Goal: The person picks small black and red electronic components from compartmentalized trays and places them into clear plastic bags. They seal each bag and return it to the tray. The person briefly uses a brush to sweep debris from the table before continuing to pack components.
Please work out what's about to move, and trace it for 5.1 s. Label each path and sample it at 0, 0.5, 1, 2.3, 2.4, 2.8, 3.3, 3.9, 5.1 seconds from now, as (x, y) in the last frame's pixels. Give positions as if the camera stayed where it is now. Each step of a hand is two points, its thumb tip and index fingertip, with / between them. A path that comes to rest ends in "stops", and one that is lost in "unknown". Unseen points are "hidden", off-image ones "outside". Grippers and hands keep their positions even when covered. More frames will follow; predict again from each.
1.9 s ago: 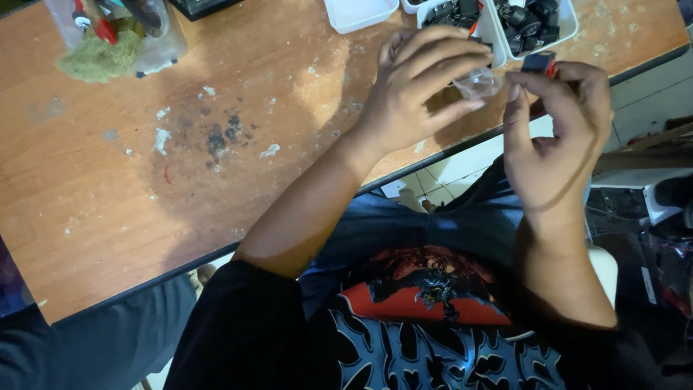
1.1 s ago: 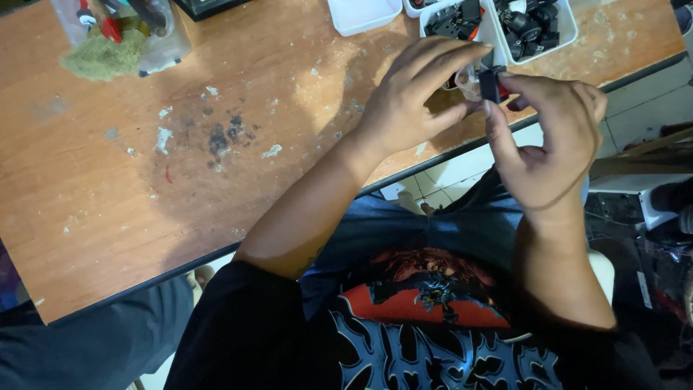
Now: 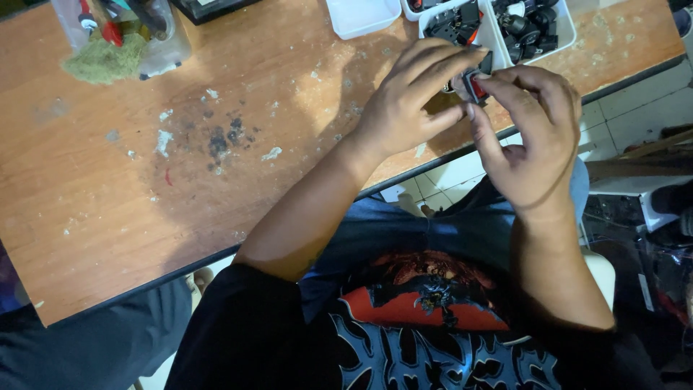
black and red rocker switch: (475, 87) (474, 82) (478, 81) (474, 86) (478, 88) (486, 113) (474, 110) (471, 83) (522, 102)
small clear zip bag: (462, 87) (463, 84) (470, 87) (474, 90) (477, 92) (487, 122) (478, 114) (473, 85) (528, 90)
left hand: (471, 98)/(479, 54) (478, 99)/(479, 52) (479, 110)/(481, 55) (486, 110)/(487, 60) (491, 127)/(488, 60) (472, 101)/(484, 94) (461, 99)/(463, 90) (461, 82)/(460, 68) (391, 37)/(434, 26)
right hand: (469, 107)/(489, 77) (476, 104)/(487, 77) (487, 98)/(492, 77) (491, 94)/(502, 85) (504, 89)/(507, 89) (515, 114)/(512, 109) (487, 143)/(508, 68) (459, 120)/(481, 59) (556, 69)/(554, 71)

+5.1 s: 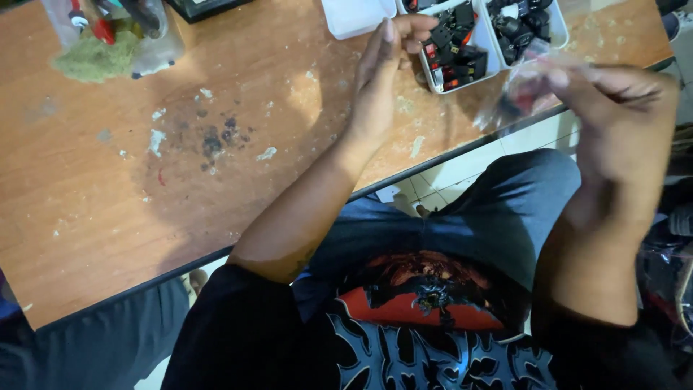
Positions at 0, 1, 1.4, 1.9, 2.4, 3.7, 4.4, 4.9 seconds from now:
black and red rocker switch: (515, 104) (461, 105) (482, 92) (483, 100) (491, 92) (473, 99) (482, 95) (492, 97)
small clear zip bag: (522, 92) (480, 90) (504, 75) (499, 82) (511, 61) (485, 71) (502, 71) (512, 66)
left hand: (386, 38)/(429, 28) (465, 87)/(466, 75) (464, 99)/(466, 92) (460, 89)/(462, 89) (473, 109)/(476, 104) (472, 110)/(482, 91) (465, 97)/(476, 73) (474, 111)/(474, 107)
right hand: (549, 72)/(547, 73) (485, 97)/(492, 81) (509, 79)/(515, 69) (522, 72)/(531, 64) (504, 87)/(535, 53) (481, 116)/(497, 94) (487, 111)/(501, 89) (495, 104)/(511, 83)

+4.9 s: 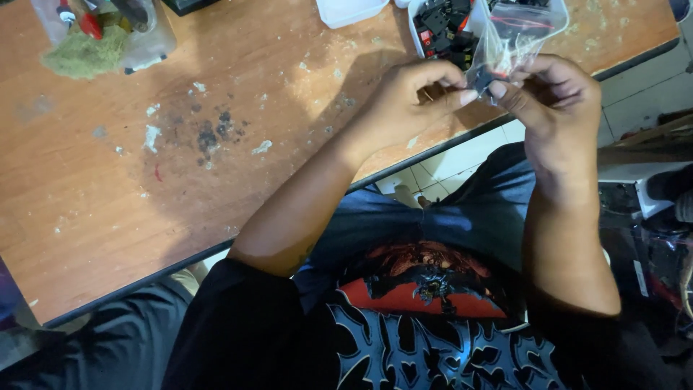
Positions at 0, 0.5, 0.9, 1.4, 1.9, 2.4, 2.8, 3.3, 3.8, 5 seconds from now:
black and red rocker switch: (487, 82) (485, 93) (488, 88) (483, 102) (480, 98) (455, 118) (448, 122) (453, 116) (453, 114) (450, 107)
small clear zip bag: (508, 50) (501, 57) (506, 56) (501, 75) (495, 82) (469, 101) (464, 105) (472, 100) (472, 101) (465, 95)
left hand: (469, 98)/(469, 94) (469, 95)/(468, 87) (469, 89)/(470, 85) (471, 108)/(473, 95) (467, 99)/(473, 75) (467, 98)/(471, 93) (467, 100)/(469, 97) (465, 93)/(467, 86) (463, 93)/(465, 90) (459, 83)/(463, 73)
right hand: (491, 90)/(507, 67) (484, 101)/(495, 79) (490, 95)/(505, 75) (530, 79)/(551, 24) (517, 80)/(526, 75) (488, 97)/(489, 89) (476, 101)/(481, 94) (478, 97)/(482, 87) (476, 94)/(477, 91) (485, 88)/(494, 80)

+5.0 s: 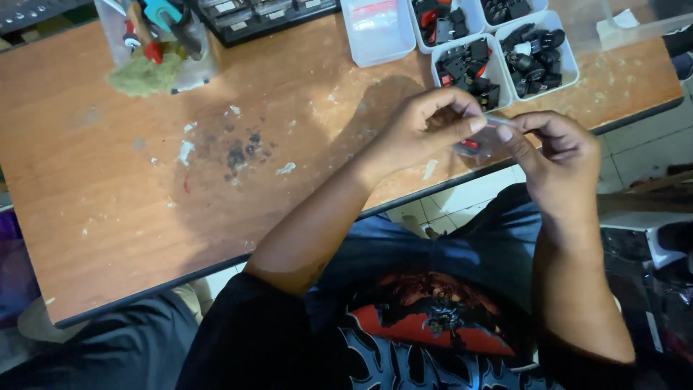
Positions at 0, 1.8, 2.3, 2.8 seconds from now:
black and red rocker switch: (468, 146) (609, 38) hidden hidden
small clear zip bag: (482, 136) (625, 38) hidden hidden
left hand: (478, 126)/(481, 118) (466, 102)/(478, 76) (467, 100)/(477, 80) (457, 91)/(467, 86)
right hand: (501, 132)/(509, 125) (672, 30)/(686, 31) unknown

